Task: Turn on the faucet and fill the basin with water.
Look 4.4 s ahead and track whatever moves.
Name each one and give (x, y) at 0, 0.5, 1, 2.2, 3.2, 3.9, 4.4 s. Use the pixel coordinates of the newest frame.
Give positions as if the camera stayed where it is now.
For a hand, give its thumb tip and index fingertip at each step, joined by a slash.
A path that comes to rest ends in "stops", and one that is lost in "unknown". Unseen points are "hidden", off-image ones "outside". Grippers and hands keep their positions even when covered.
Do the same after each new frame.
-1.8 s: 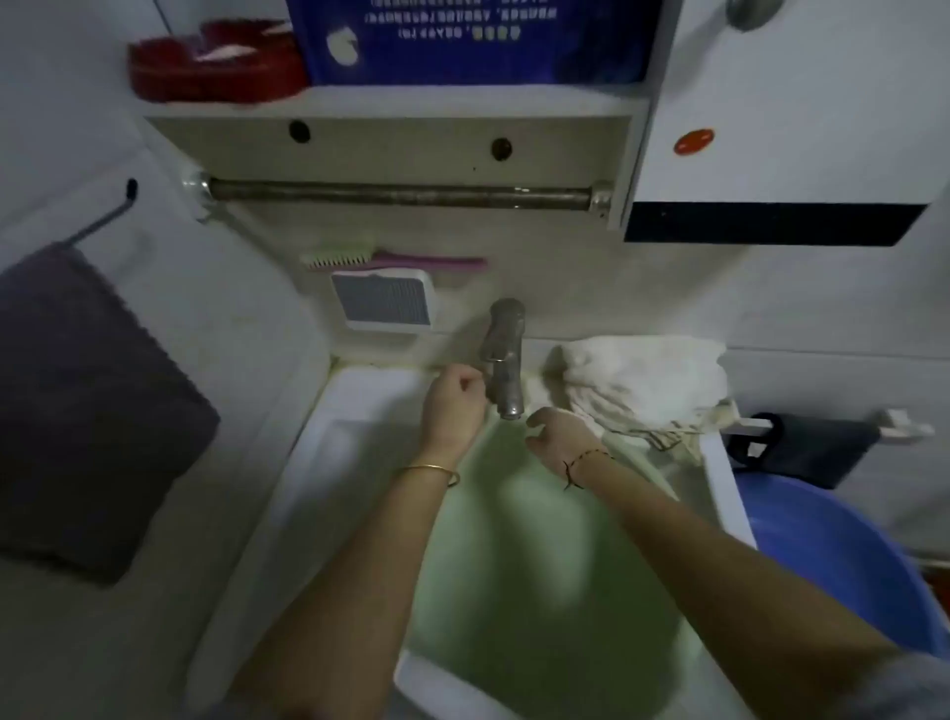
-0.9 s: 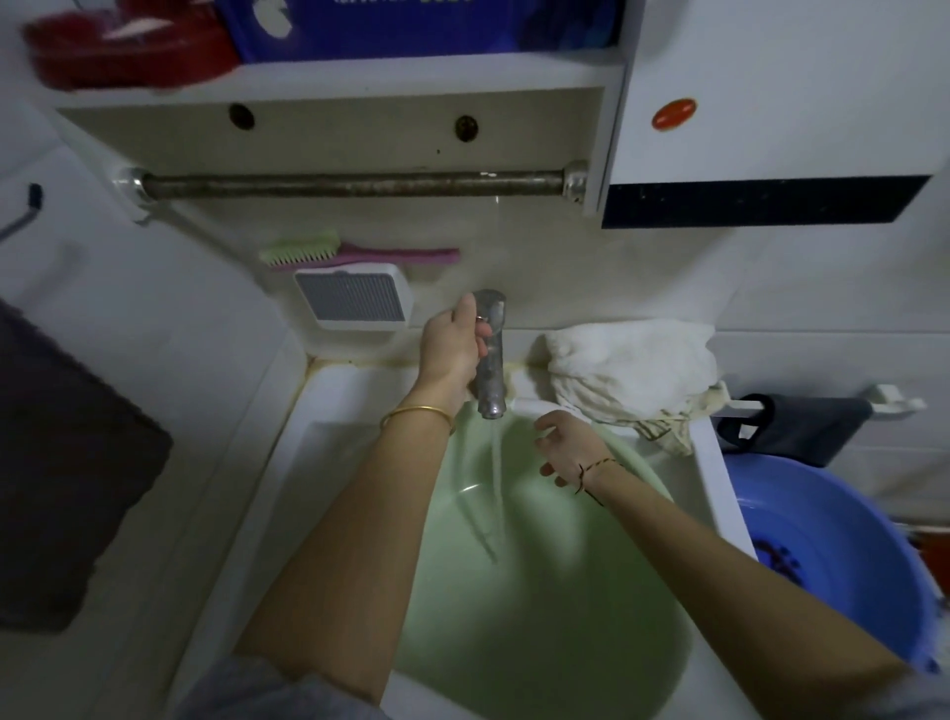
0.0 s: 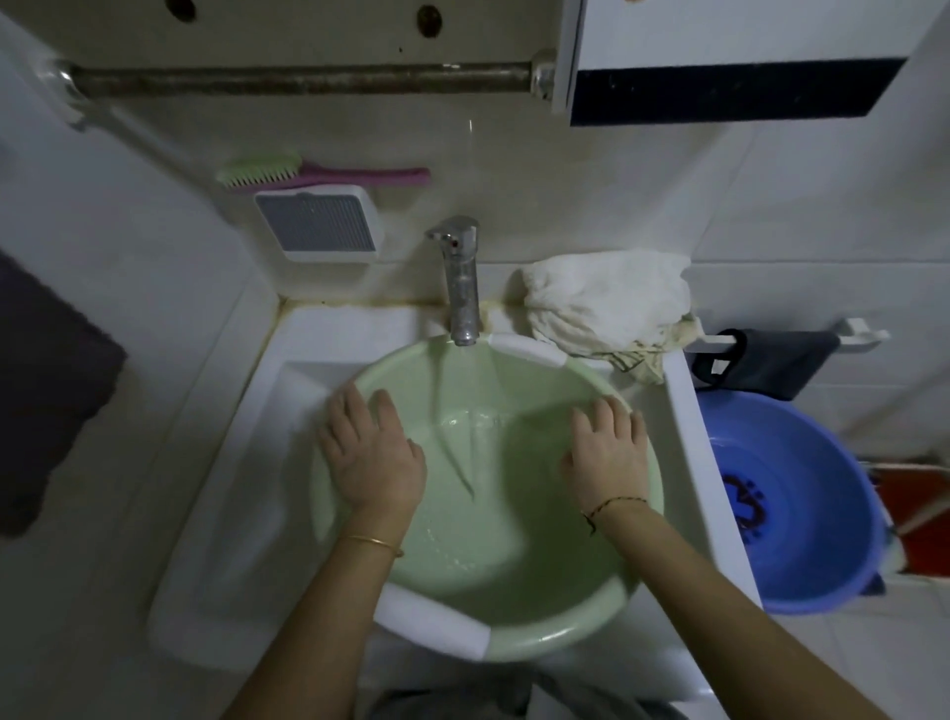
right hand: (572, 458)/(578, 416) (576, 456)/(588, 424) (574, 449)/(589, 403) (561, 426)/(588, 412) (555, 446)/(588, 398) stops

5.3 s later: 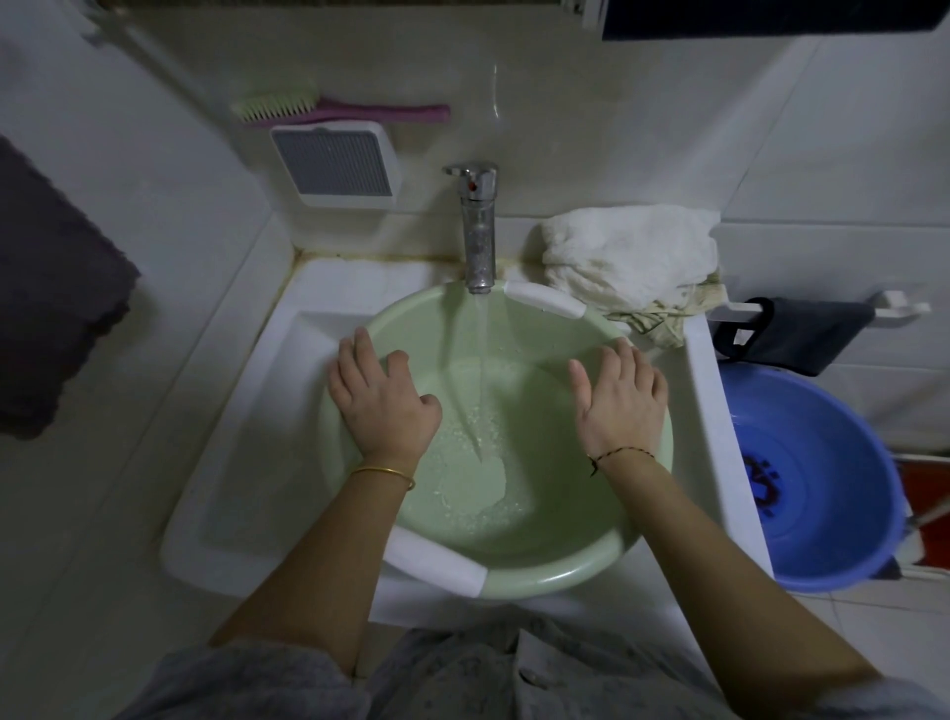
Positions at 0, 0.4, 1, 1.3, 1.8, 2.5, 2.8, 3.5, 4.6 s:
left hand: (413, 412)/(395, 372) (414, 411)/(395, 372) (410, 415)/(391, 369) (396, 416)/(367, 352) stops
right hand: (574, 357)/(607, 352) (573, 371)/(607, 363) (592, 400)/(615, 355) (589, 394)/(629, 339) (587, 382)/(628, 345) stops

